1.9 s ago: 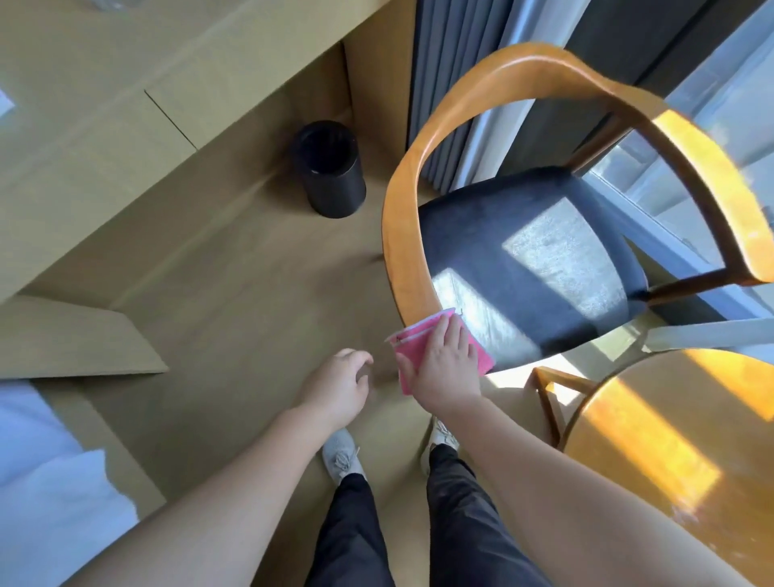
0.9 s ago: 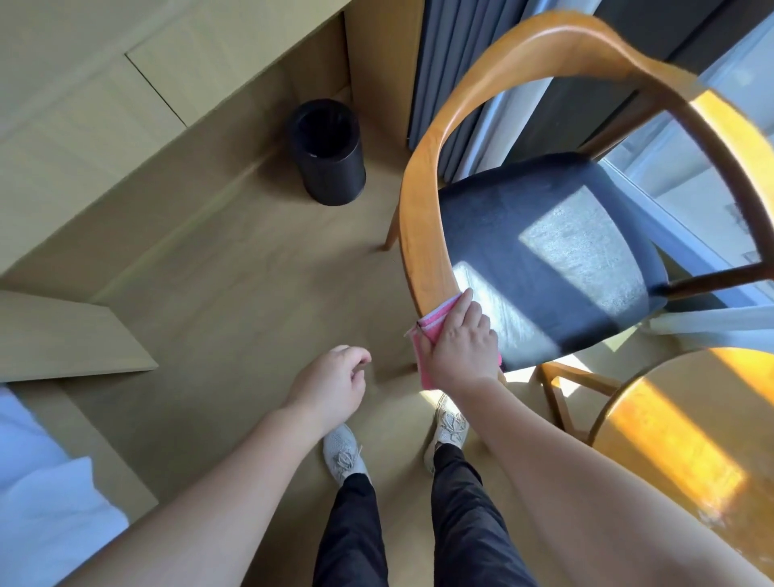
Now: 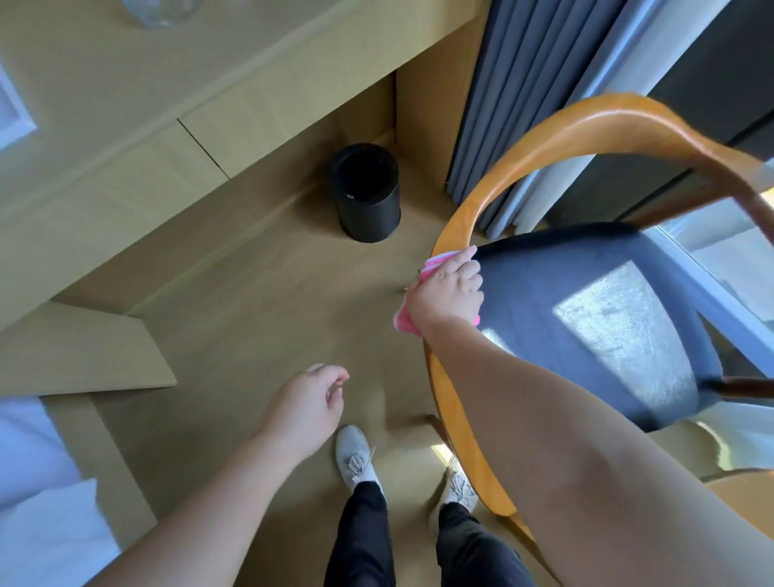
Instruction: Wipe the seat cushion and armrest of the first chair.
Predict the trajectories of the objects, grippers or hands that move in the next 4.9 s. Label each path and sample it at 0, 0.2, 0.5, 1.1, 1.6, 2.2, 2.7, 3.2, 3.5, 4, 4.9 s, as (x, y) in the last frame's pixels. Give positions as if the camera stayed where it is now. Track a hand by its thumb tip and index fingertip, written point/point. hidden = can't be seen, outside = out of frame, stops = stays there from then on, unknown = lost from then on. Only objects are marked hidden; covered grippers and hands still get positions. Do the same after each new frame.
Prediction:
pink cleaning cloth: (431, 286) (430, 289) (430, 295) (437, 250) (481, 183) (564, 122) (607, 112) (623, 114) (674, 144) (673, 151) (752, 202)
left hand: (334, 387)/(346, 374) (342, 370)/(355, 360) (343, 361)/(357, 353) (384, 325)/(399, 320) (427, 272)/(438, 266) (490, 216)/(496, 189) (551, 160)/(572, 107) (563, 151)/(601, 97) (564, 148)/(604, 97) (647, 131)/(691, 90) (652, 158)/(695, 120)
right hand: (413, 286)/(477, 251) (423, 281)/(460, 242) (462, 313)/(411, 294) (441, 279)/(413, 260) (455, 200)/(461, 200) (536, 112)/(547, 118) (615, 75)/(607, 98) (639, 76)/(623, 103) (689, 112)/(677, 133) (664, 156)/(666, 132) unknown

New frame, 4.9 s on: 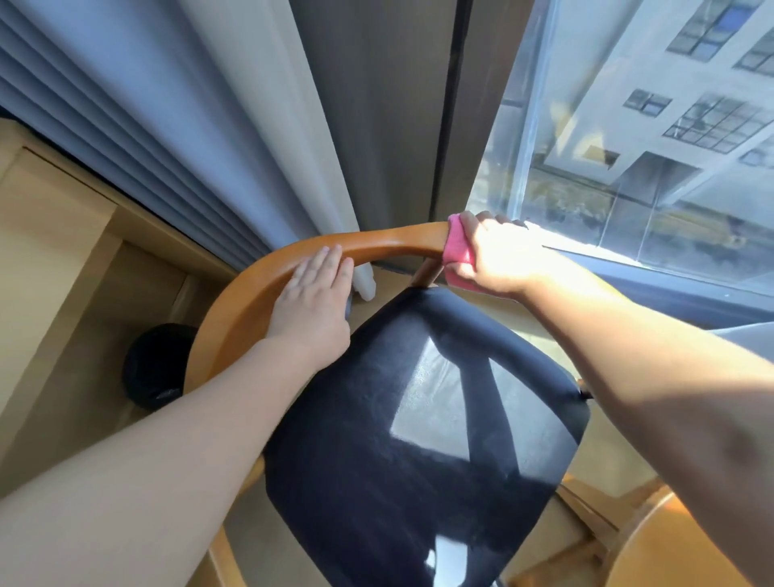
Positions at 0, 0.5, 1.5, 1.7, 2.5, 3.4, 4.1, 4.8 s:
pink cleaning cloth: (467, 264) (524, 270) (642, 357) (655, 371) (532, 518) (322, 395) (261, 339) (256, 343)
left hand: (338, 299)/(349, 242) (443, 294)/(468, 235) (502, 342)/(538, 282) (501, 361)/(541, 302) (275, 534)/(288, 473) (231, 522)/(185, 483) (224, 533)/(187, 482) (215, 544)/(177, 487)

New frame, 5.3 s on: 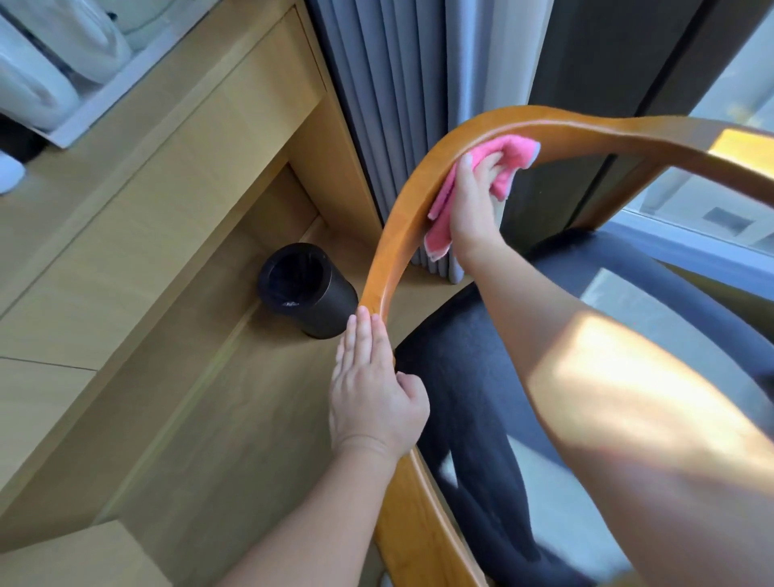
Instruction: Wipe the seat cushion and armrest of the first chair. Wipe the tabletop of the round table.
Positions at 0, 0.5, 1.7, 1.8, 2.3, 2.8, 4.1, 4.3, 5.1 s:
pink cleaning cloth: (476, 182) (401, 363) hidden hidden hidden hidden outside outside outside
left hand: (401, 365)/(371, 305) (374, 370)/(360, 316) unknown
right hand: (464, 152)/(497, 154) (392, 332)/(377, 353) unknown

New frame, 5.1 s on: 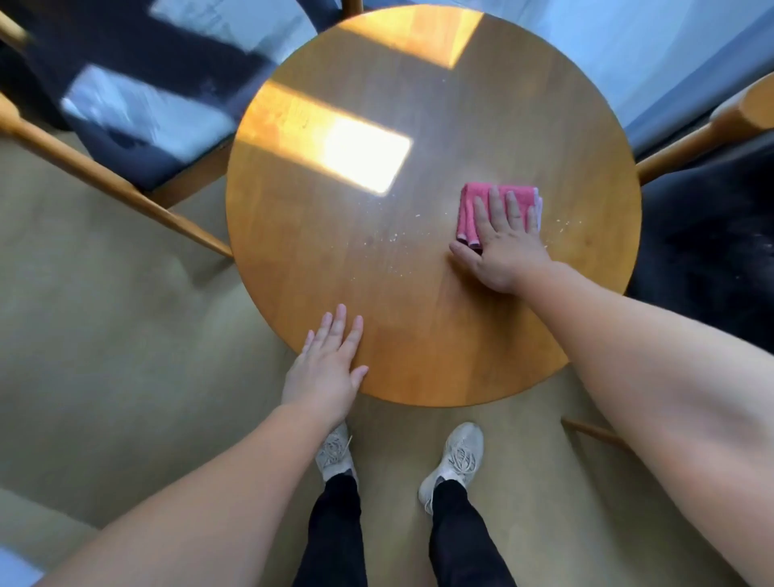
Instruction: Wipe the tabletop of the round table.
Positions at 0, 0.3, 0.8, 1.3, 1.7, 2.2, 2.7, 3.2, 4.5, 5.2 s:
pink cleaning cloth: (498, 214) (478, 245) (441, 381) (445, 201) (442, 183) (400, 383) (395, 287) (398, 159) (348, 255) (331, 229)
left hand: (363, 355)/(354, 307) (363, 356)/(354, 309) (350, 347)/(353, 305) (295, 351)/(328, 304) (292, 356)/(328, 302) (294, 361)/(330, 302) (259, 336)/(297, 281) (261, 338)/(293, 283) (233, 305)/(269, 257) (233, 308)/(271, 258)
right hand: (451, 242)/(478, 195) (434, 280)/(456, 224) (406, 426)/(414, 366) (408, 227)/(423, 186) (399, 212)/(420, 168) (357, 426)/(375, 367) (354, 313)/(372, 263) (352, 181)/(376, 145) (322, 263)/(330, 225) (306, 253)/(302, 215)

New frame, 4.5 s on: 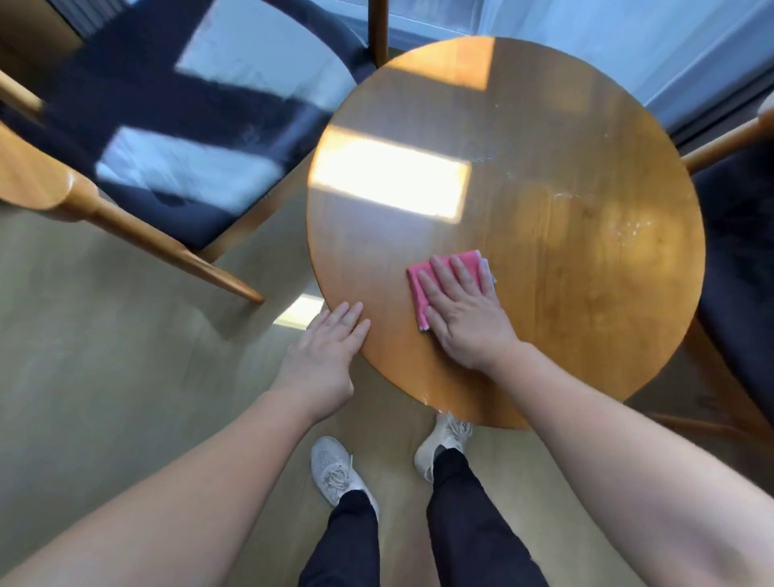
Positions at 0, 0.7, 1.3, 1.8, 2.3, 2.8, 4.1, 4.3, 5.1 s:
pink cleaning cloth: (449, 288) (426, 265) (456, 386) (361, 283) (348, 165) (373, 192) (404, 97) (391, 78) (524, 194)
left hand: (338, 357)/(367, 302) (337, 360)/(367, 303) (323, 359)/(353, 307) (267, 341)/(291, 290) (274, 329)/(295, 276) (324, 291)/(337, 247) (421, 254)/(401, 186) (419, 255)/(400, 188) (443, 258)/(428, 185)
right hand: (425, 300)/(422, 261) (406, 292)/(392, 254) (456, 427)/(420, 385) (341, 311)/(326, 279) (329, 181)/(319, 159) (355, 213)/(340, 184) (387, 114)/(378, 85) (369, 98)/(361, 67) (508, 213)/(506, 183)

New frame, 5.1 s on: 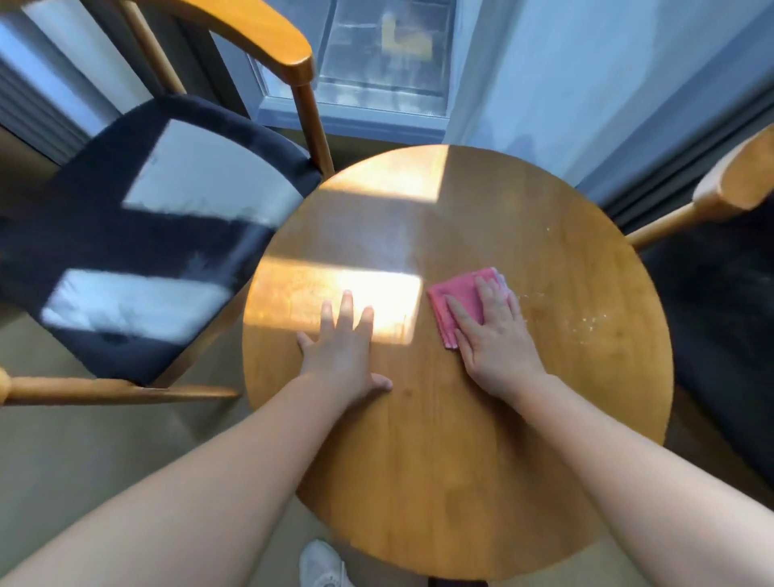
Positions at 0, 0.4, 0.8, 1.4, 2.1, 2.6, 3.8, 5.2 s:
pink cleaning cloth: (468, 304) (427, 224) (396, 169) (497, 316) (494, 216) (462, 161) (586, 246) (609, 361)
left hand: (391, 380)/(369, 303) (394, 379)/(376, 298) (392, 379)/(376, 300) (398, 379)/(378, 297) (423, 399)/(429, 302) (417, 396)/(429, 301) (419, 397)/(429, 299) (383, 405)/(396, 361)
right hand: (453, 327)/(449, 291) (404, 239)/(404, 207) (370, 184)/(368, 176) (473, 338)/(471, 301) (466, 226)/(467, 199) (440, 169)/(439, 148) (556, 255)/(563, 225) (582, 363)/(597, 333)

